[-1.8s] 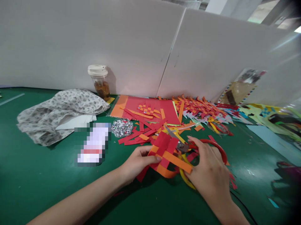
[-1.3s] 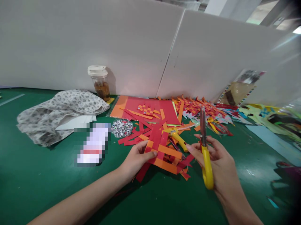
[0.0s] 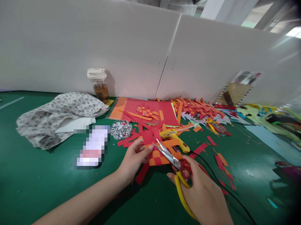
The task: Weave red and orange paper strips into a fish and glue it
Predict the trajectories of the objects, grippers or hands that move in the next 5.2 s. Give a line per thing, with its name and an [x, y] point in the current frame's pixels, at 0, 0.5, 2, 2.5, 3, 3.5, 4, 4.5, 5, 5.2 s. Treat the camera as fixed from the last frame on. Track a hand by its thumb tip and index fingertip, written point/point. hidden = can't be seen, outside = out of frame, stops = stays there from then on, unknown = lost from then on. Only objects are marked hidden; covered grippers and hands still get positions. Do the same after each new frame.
scissors with red and yellow handles: [179, 169] [181, 169] [178, 168] [178, 169] [179, 171] [179, 172] [180, 174] [182, 176] stops
red and orange woven paper piece: [159, 150] [159, 153] [161, 158] [161, 160] [163, 162] [162, 163] [163, 166] [164, 167] [165, 171] [164, 171]
left hand: [155, 145]/[151, 145] [158, 148]/[156, 145] [158, 155]/[160, 150] [159, 156]/[160, 150] [159, 157]/[161, 151] [160, 159]/[161, 153] [161, 161]/[162, 153] [161, 156]/[161, 153] [162, 158]/[162, 155] [161, 157]/[161, 155]
right hand: [173, 173]/[183, 159] [174, 170]/[183, 156] [171, 172]/[178, 154] [172, 173]/[178, 155] [175, 174]/[179, 155] [176, 174]/[179, 157] [176, 176]/[178, 158] [177, 179]/[181, 161] [173, 184]/[180, 164] [174, 182]/[178, 164]

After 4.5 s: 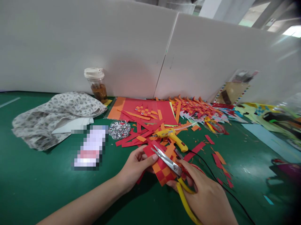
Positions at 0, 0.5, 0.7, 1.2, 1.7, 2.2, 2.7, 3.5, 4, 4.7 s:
scissors with red and yellow handles: [180, 174] [179, 176] [178, 176] [177, 177] [177, 177] [176, 176] [175, 176] [177, 180] [193, 174] [176, 175]
red and orange woven paper piece: [162, 166] [163, 170] [162, 170] [162, 170] [161, 171] [160, 171] [161, 171] [161, 175] [163, 170] [160, 168]
left hand: [158, 155]/[158, 152] [159, 158]/[160, 154] [158, 157]/[159, 155] [156, 154]/[157, 155] [157, 155]/[158, 156] [156, 155]/[158, 156] [157, 155]/[158, 154] [158, 157]/[158, 159] [159, 155]/[158, 158] [156, 152]/[155, 154]
right hand: [174, 177]/[179, 160] [171, 183]/[178, 163] [172, 180]/[176, 163] [173, 182]/[175, 165] [169, 182]/[173, 165] [169, 183]/[173, 167] [170, 183]/[173, 164] [168, 192]/[169, 171] [183, 174]/[191, 158] [169, 180]/[178, 165]

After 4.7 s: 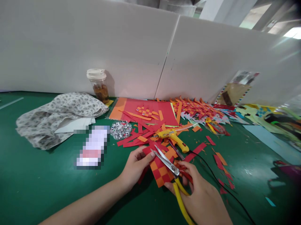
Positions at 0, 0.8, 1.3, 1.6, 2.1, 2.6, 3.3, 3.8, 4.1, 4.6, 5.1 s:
scissors with red and yellow handles: [177, 176] [176, 177] [177, 177] [177, 176] [178, 177] [177, 177] [176, 176] [186, 173] [178, 176] [176, 176] [175, 176]
red and orange woven paper piece: [161, 168] [161, 173] [162, 173] [161, 172] [162, 174] [161, 174] [161, 173] [165, 173] [163, 174] [161, 174] [160, 173]
left hand: [158, 152]/[156, 154] [159, 159]/[162, 157] [159, 159]/[161, 158] [158, 157]/[155, 159] stops
right hand: [170, 180]/[179, 165] [173, 187]/[176, 168] [174, 185]/[176, 167] [174, 182]/[178, 166] [174, 185]/[178, 166] [174, 184]/[176, 165] [172, 183]/[176, 166] [180, 177]/[183, 161] [177, 184]/[179, 167] [175, 184]/[177, 166] [171, 183]/[175, 167]

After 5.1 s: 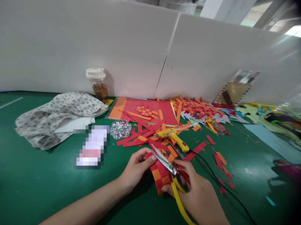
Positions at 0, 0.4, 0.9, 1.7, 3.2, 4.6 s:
scissors with red and yellow handles: [175, 176] [174, 175] [190, 171] [191, 168] [187, 164] [213, 165]
red and orange woven paper piece: [160, 173] [160, 171] [164, 166] [159, 175] [166, 180] [154, 147]
left hand: [157, 157]/[157, 158] [157, 156]/[156, 158] [155, 151]/[153, 156] [162, 166]/[155, 152] [166, 175]/[161, 166] [152, 149]/[147, 146]
right hand: [172, 182]/[175, 166] [172, 181]/[175, 166] [182, 172]/[189, 161] [181, 171]/[187, 156] [171, 168]/[182, 153] [193, 161]/[207, 154]

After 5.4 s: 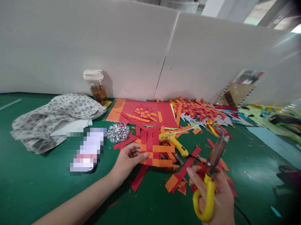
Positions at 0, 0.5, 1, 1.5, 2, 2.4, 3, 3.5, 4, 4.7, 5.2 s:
scissors with red and yellow handles: [209, 173] [204, 177] [170, 180] [171, 179] [172, 180] [172, 177] [174, 175] [172, 176] [173, 178] [174, 180] [174, 182]
red and orange woven paper piece: [151, 151] [152, 151] [153, 154] [157, 163] [157, 161] [158, 160] [160, 158] [159, 161] [159, 163] [160, 166] [159, 168]
left hand: [149, 154]/[143, 150] [149, 154]/[144, 148] [148, 150]/[143, 148] [150, 154]/[148, 153] [151, 153]/[144, 154] [153, 158]/[151, 154] [154, 159]/[152, 154] [154, 162]/[152, 157] [154, 163]/[152, 158] [153, 161]/[153, 160] [153, 164]/[153, 161]
right hand: [189, 171]/[202, 162] [184, 173]/[199, 164] [160, 186]/[169, 168] [164, 184]/[173, 170] [165, 183]/[174, 171] [164, 180]/[175, 166] [167, 179]/[176, 164] [164, 180]/[173, 163] [162, 184]/[172, 165] [165, 185]/[174, 165] [162, 191]/[174, 169]

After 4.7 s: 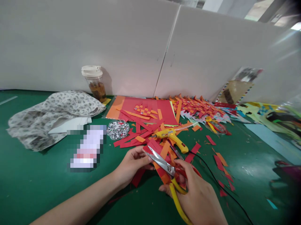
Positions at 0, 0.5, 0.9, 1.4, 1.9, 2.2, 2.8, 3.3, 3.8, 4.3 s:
scissors with red and yellow handles: [174, 176] [174, 178] [174, 179] [174, 179] [178, 180] [176, 181] [189, 178] [177, 176] stops
red and orange woven paper piece: [161, 162] [160, 164] [160, 165] [160, 165] [164, 165] [163, 166] [165, 165] [163, 165] [163, 168] [163, 168]
right hand: [166, 181]/[174, 162] [163, 186]/[174, 165] [161, 186]/[173, 165] [160, 187]/[174, 168] [166, 186]/[178, 168] [164, 191]/[174, 171] [178, 182]/[185, 164] [169, 184]/[177, 163] [164, 195]/[171, 165] [170, 191]/[173, 164]

